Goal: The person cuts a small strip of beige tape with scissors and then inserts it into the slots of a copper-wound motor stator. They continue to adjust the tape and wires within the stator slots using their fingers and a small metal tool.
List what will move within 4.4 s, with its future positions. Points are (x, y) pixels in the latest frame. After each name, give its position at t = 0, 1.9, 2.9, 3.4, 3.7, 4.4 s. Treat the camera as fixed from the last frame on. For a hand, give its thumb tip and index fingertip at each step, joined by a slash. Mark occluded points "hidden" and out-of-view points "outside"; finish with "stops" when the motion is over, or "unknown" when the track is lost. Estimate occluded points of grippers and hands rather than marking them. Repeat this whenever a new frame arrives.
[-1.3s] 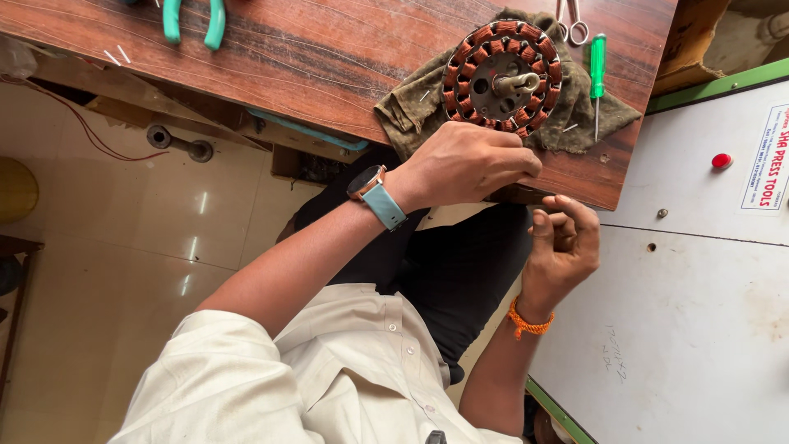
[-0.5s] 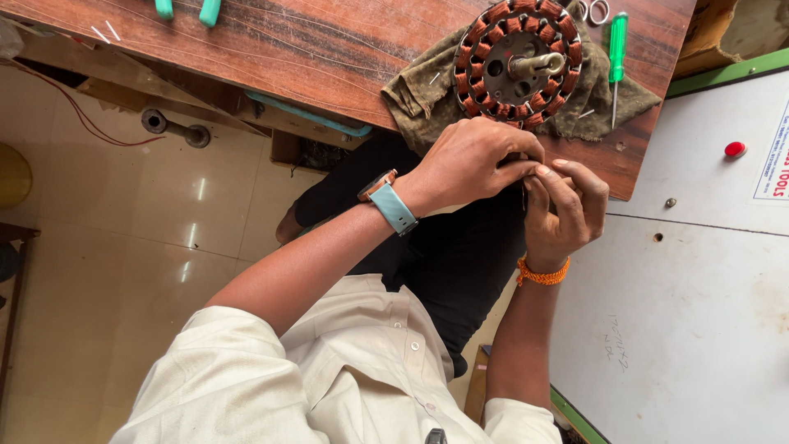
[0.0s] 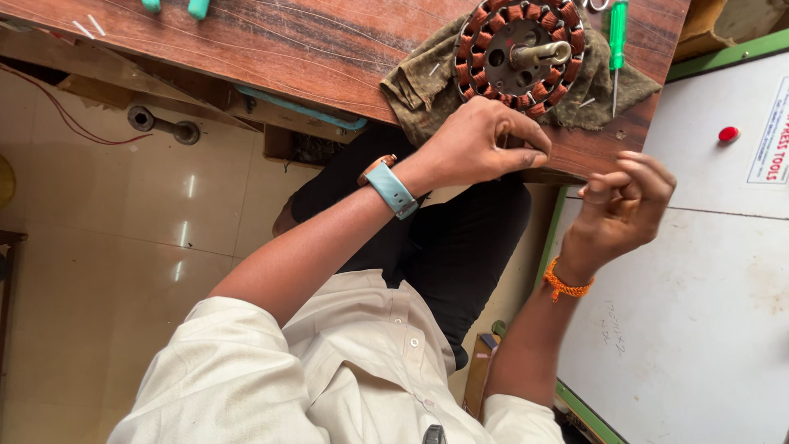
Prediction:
steel scissors: (597, 4) hidden (546, 178) (592, 176) (735, 127) outside
left hand: (541, 160)/(545, 146) (567, 134)/(572, 130) (549, 149)/(554, 137) (545, 146)/(550, 134) (538, 158)/(544, 149) (518, 104)/(525, 114)
right hand: (596, 169)/(618, 163) (772, 139)/(779, 124) (537, 198)/(558, 162) (569, 210)/(603, 177) (733, 151)/(746, 118) (593, 158)/(600, 128)

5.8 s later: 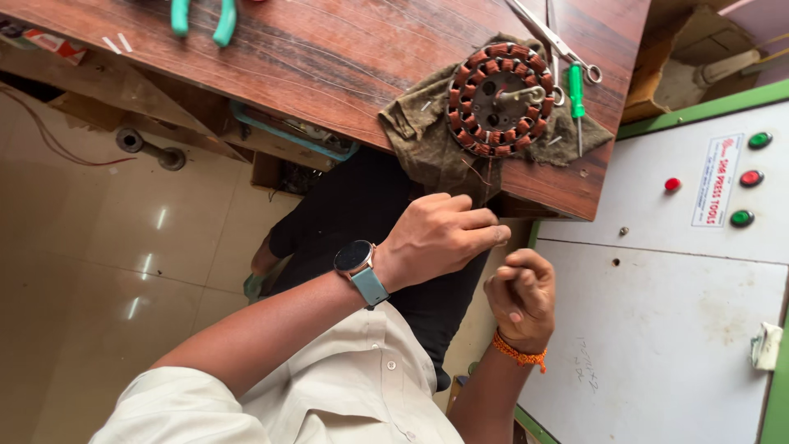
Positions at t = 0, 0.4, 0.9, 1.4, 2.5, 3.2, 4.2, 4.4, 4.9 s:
left hand: (492, 238)/(506, 233) (521, 277)/(533, 268) (480, 223)/(478, 228) (486, 147)/(468, 148) (506, 169)/(528, 117) (501, 161)/(526, 126) (510, 161)/(513, 142) (511, 157)/(513, 144) (506, 159)/(509, 148)
right hand: (534, 273)/(516, 261) (488, 249)/(483, 233) (480, 234)/(491, 237) (564, 251)/(554, 245) (518, 182)/(526, 182) (518, 177)/(525, 177) (518, 167)/(524, 168) (523, 164)/(525, 167) (522, 162)/(516, 166)

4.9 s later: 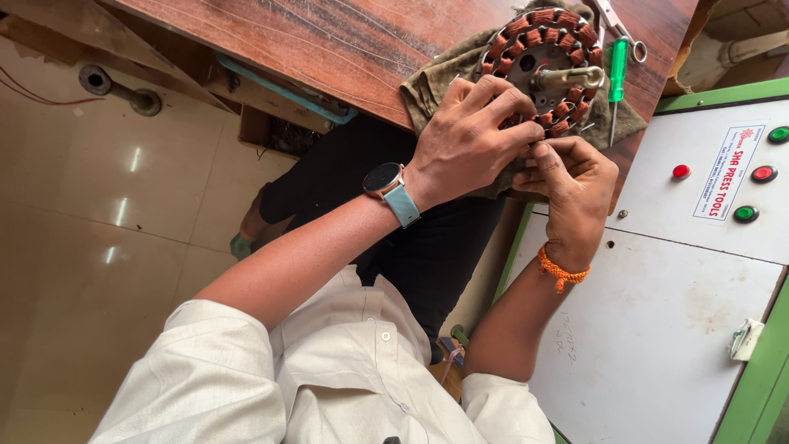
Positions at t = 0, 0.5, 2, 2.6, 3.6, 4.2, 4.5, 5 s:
left hand: (530, 142)/(535, 131) (528, 142)/(533, 133) (523, 148)/(519, 149) (525, 148)/(520, 145) (532, 143)/(527, 135) (527, 143)/(525, 135) (528, 146)/(526, 137) (524, 147)/(520, 138)
right hand: (543, 145)/(536, 147) (541, 146)/(532, 148) (556, 202)/(576, 180) (510, 235)/(518, 215) (492, 256)/(502, 204) (556, 208)/(595, 160) (513, 238)/(511, 218) (533, 215)/(557, 182)

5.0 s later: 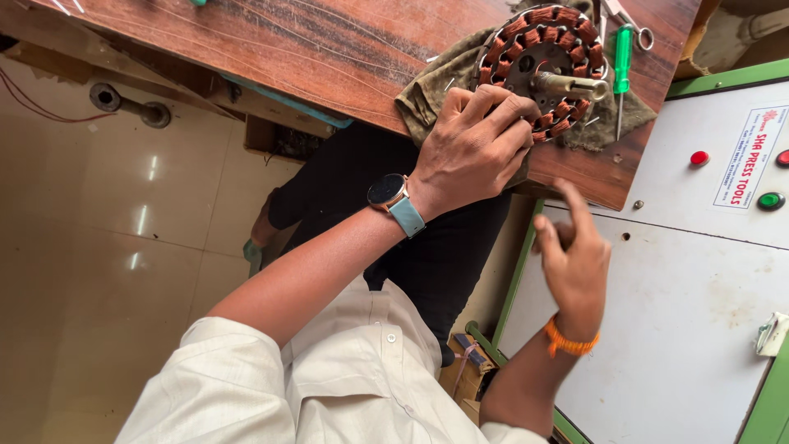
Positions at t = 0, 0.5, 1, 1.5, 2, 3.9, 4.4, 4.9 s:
left hand: (526, 145)/(521, 136) (522, 146)/(518, 134) (518, 148)/(520, 134) (522, 140)/(525, 134) (507, 207)/(511, 200) outside outside outside
right hand: (540, 213)/(563, 178) (545, 172)/(556, 157) (555, 168)/(552, 171) (542, 271)/(541, 274) (514, 289)/(515, 287) outside unknown

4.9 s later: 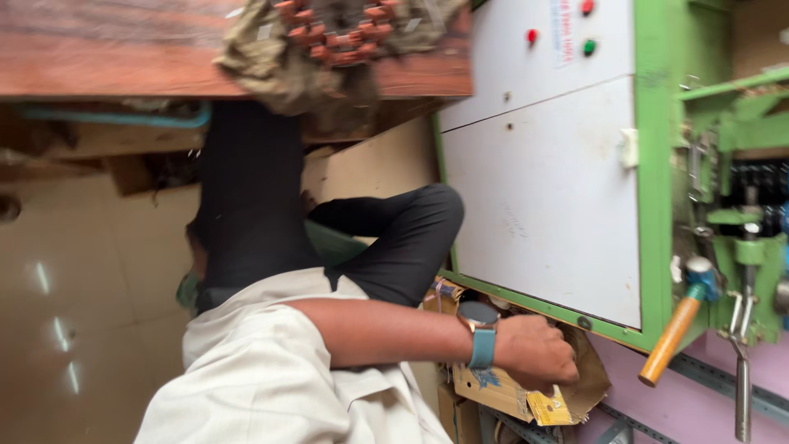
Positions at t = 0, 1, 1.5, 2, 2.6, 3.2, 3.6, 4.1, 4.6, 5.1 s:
long thin white insulation sleeve: hidden (462, 171) (472, 90) outside (432, 152) (437, 171) (439, 177) (444, 180) (439, 193) (452, 227)
left hand: (543, 397)/(550, 379) (455, 180)/(455, 173) (474, 113)/(473, 105) outside (445, 108)/(447, 98) (434, 119)/(413, 54) (446, 135)/(455, 86) (446, 139)/(458, 96) (412, 177)/(412, 175) (439, 227)/(441, 218)
right hand: (572, 430)/(568, 427) (476, 185)/(455, 186) (543, 127)/(535, 132) unknown

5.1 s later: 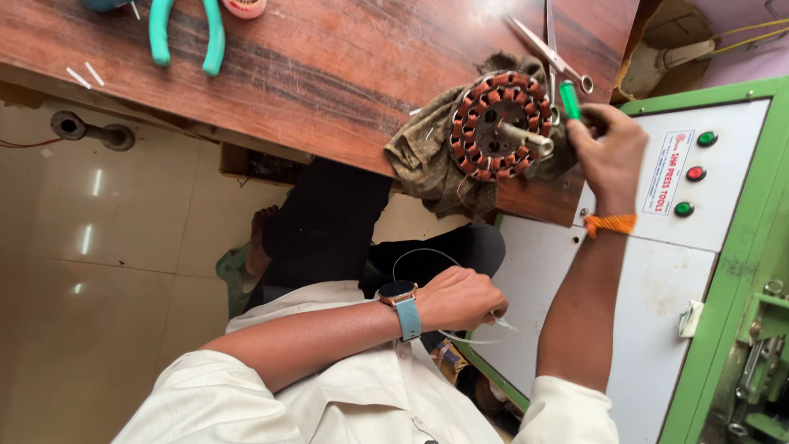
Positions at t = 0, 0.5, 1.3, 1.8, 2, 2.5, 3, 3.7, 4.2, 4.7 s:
steel scissors: (552, 58) (552, 58) (671, 299) (565, 292) (582, 293) (535, 273) (565, 216) (492, 160) (440, 176) (468, 175)
green-handled screwdriver: (571, 105) outside outside stops
long thin white insulation sleeve: (498, 326) (485, 264) (570, 250) (736, 198) outside outside outside outside outside outside
left hand: (487, 320)/(491, 312) (472, 264)/(480, 252) (550, 259)/(551, 265) (759, 206)/(770, 203) outside (748, 96)/(761, 82) (528, 31)/(550, 34) (420, 112)/(435, 112) (432, 104)/(447, 98) (443, 59)/(463, 52)
right hand: (578, 126)/(585, 111) (579, 47)/(588, 32) (710, 280)/(695, 273) (588, 281)/(591, 281) (581, 293)/(595, 285) (480, 276)/(482, 261) (505, 256)/(508, 231) (449, 203)/(452, 183) (410, 226)/(410, 213) (421, 221)/(422, 200)

